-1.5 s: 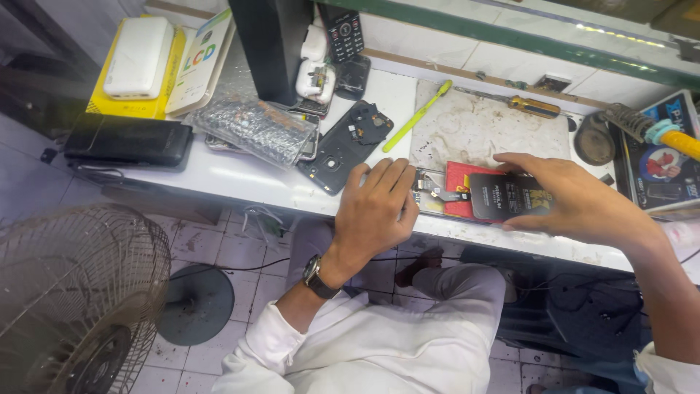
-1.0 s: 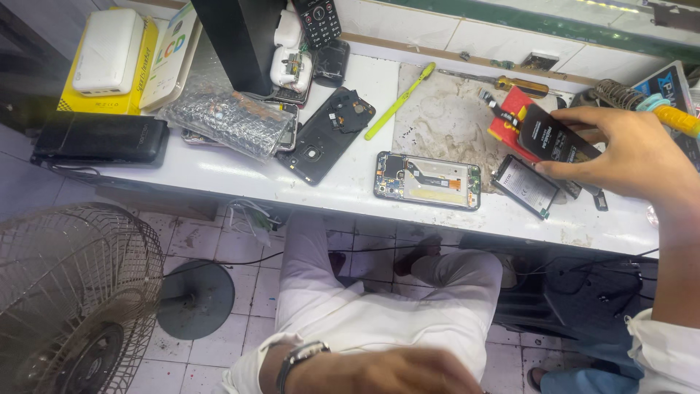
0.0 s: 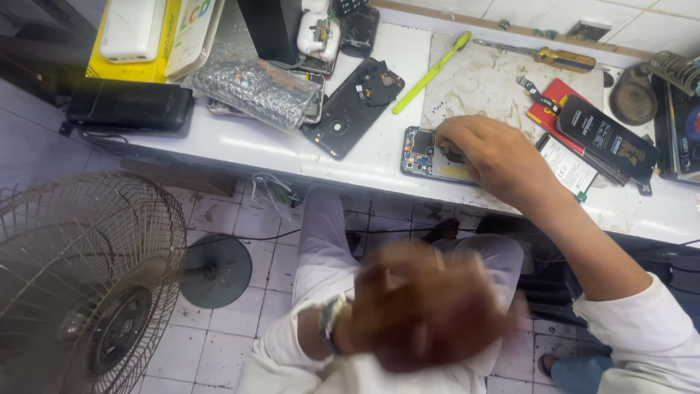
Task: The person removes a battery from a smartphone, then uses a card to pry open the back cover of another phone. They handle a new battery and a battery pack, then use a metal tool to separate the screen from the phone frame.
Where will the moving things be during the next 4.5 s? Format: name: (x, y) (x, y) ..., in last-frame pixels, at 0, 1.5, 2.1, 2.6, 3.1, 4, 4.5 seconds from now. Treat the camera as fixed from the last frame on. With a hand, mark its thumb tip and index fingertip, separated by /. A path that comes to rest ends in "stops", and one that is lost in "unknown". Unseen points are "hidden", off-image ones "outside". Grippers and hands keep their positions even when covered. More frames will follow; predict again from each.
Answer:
black battery pack with red card: (594, 134) (594, 134) (594, 134) (600, 137) (609, 145) stops
opened smartphone with cracked black screen: (443, 158) (416, 189) (455, 239) (460, 265) (471, 284) (474, 283) (495, 280)
small metal prying blade: hidden hidden hidden hidden hidden outside (547, 267)
left hand: (466, 242)/(461, 204) (396, 155)/(443, 164) (421, 196)/(477, 226) (406, 196)/(496, 256) (430, 211)/(508, 283) (426, 222)/(512, 277) (447, 273)/(516, 270)
right hand: (461, 150)/(443, 134) (458, 211)/(450, 197) (659, 175)/(657, 164) (661, 159)/(658, 135) (650, 172)/(654, 165) outside/(697, 176) (559, 273)/(553, 264)

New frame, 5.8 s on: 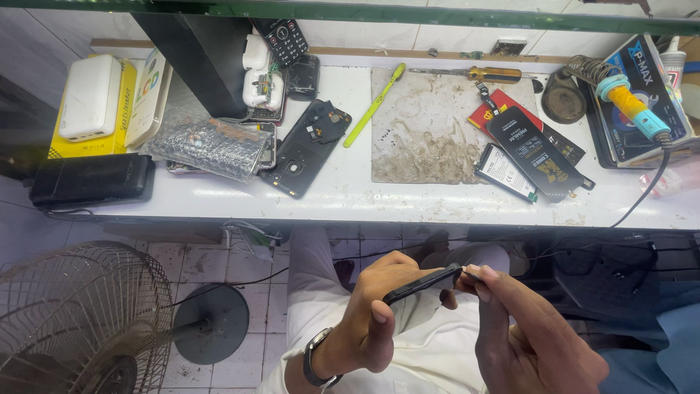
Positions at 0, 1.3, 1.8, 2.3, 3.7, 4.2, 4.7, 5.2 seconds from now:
opened smartphone with cracked black screen: (421, 295) (411, 312) (414, 334) (410, 340) (401, 376) (399, 374) stops
small metal prying blade: (470, 276) (460, 295) (460, 319) (459, 324) (445, 351) (439, 345) (431, 348) (425, 365)
left hand: (384, 305)/(458, 279) (377, 288)/(427, 315) (385, 284)/(441, 342) (373, 307)/(433, 341) (389, 332)/(427, 386) (386, 327)/(420, 340) (426, 370)/(406, 322) (423, 381)/(404, 337)
right hand: (486, 286)/(496, 271) (476, 298)/(464, 280) (470, 321)/(459, 308) (470, 329)/(472, 312) (461, 364)/(445, 337) (453, 349)/(436, 332) (445, 357)/(429, 337) (441, 372)/(421, 354)

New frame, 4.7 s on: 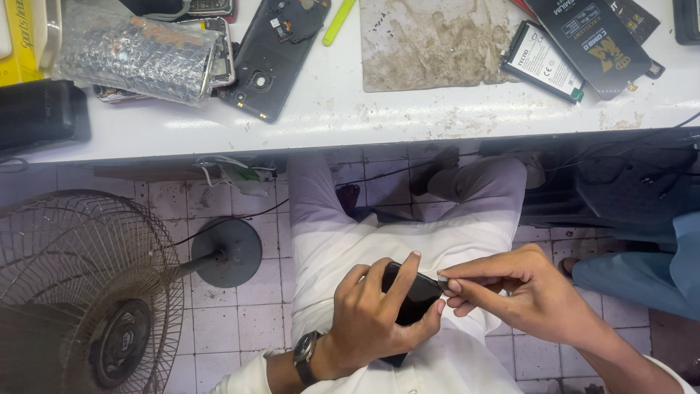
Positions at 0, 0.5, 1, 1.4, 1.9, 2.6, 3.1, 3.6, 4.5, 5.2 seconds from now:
small metal prying blade: (443, 282) (437, 300) (458, 305) (439, 316) (441, 314) (438, 296) (441, 311) (437, 317) (438, 300) (434, 301)
left hand: (437, 306)/(415, 258) (434, 317)/(412, 273) (430, 317)/(409, 272) (431, 317)/(410, 272) (441, 312)/(411, 271) (432, 304)/(401, 270) (437, 319)/(409, 277) (437, 325)/(413, 272) stops
right hand: (460, 291)/(441, 270) (454, 307)/(432, 288) (463, 314)/(463, 292) (446, 324)/(450, 303) (442, 323)/(453, 311) (448, 313)/(440, 292) (454, 317)/(442, 308) (450, 323)/(439, 315) (445, 316)/(446, 294) (449, 318)/(443, 294)

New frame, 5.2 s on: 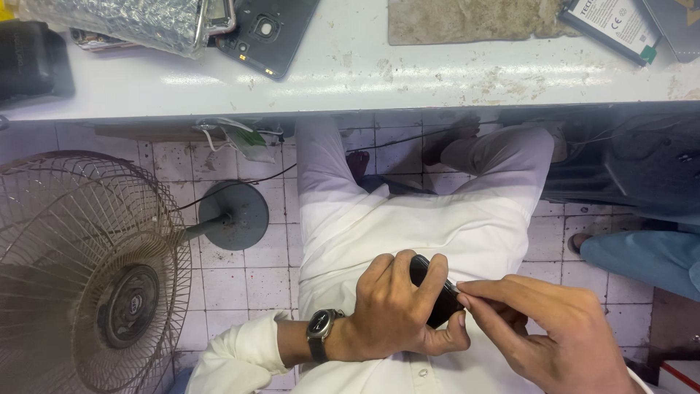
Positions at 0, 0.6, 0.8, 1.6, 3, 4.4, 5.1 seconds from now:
opened smartphone with cracked black screen: (436, 297) (428, 289) (421, 298) (408, 291) (387, 252) outside outside
small metal prying blade: (456, 290) (454, 282) (449, 281) (432, 310) (427, 310) (540, 57) (529, 29)
left hand: (459, 312)/(436, 258) (446, 295)/(430, 251) (421, 277)/(422, 253) (436, 286)/(406, 247) (381, 205)/(372, 183) outside outside
right hand: (472, 309)/(467, 283) (460, 300)/(454, 271) (456, 301)/(450, 270) (434, 321)/(425, 316) (443, 339)/(448, 294) (488, 195)/(506, 151) (544, 41)/(548, 10)

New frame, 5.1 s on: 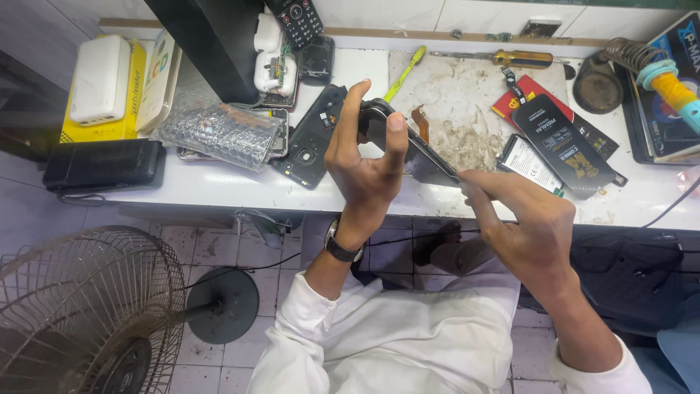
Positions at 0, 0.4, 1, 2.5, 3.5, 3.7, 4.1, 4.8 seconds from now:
opened smartphone with cracked black screen: (413, 146) (412, 150) (456, 171) (474, 185) (465, 156) (460, 155) (458, 152) (471, 154)
small metal prying blade: (458, 180) (464, 186) (507, 178) (498, 185) hidden hidden (502, 96) (502, 86)
left hand: (398, 116)/(365, 81) (391, 116)/(360, 71) (493, 184)/(420, 101) (504, 221)/(467, 133) (490, 189)/(486, 107) (465, 205)/(477, 99) (461, 201)/(467, 100) (469, 205)/(475, 106)
right hand: (467, 186)/(465, 173) (481, 194)/(478, 182) (526, 183)/(544, 171) (509, 184)/(515, 186) (495, 107)/(492, 96) (481, 100)/(475, 93) (527, 98)/(517, 89) (526, 90)/(511, 80)

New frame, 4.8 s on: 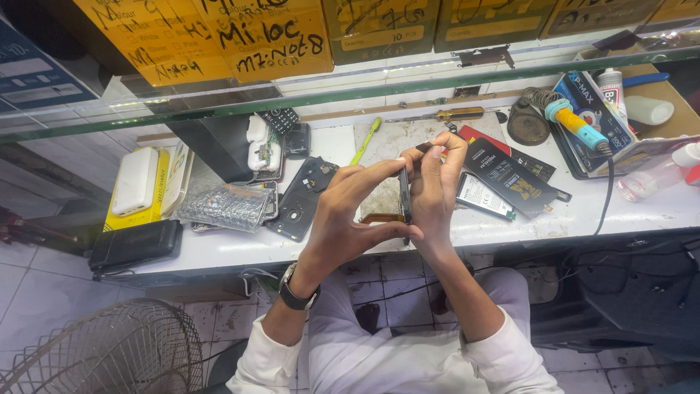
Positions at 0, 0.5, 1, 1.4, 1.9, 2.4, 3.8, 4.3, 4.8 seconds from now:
small metal prying blade: (424, 147) (444, 148) (423, 158) (417, 155) (440, 180) (416, 196) (407, 191) (414, 186) (417, 192)
left hand: (415, 236)/(397, 164) (413, 235)/(396, 162) (410, 237)/(399, 165) (417, 239)/(406, 172) (419, 234)/(403, 178) (427, 232)/(407, 183) (424, 226)/(408, 180) (417, 232)/(402, 186) (418, 231)/(401, 183)
right hand: (440, 147)/(431, 142) (456, 149)/(453, 143) (435, 150)/(440, 144) (432, 149)/(434, 141) (457, 181)/(456, 171) (427, 211)/(425, 194) (426, 219)/(432, 204) (428, 190)/(430, 184) (434, 203)/(431, 183)

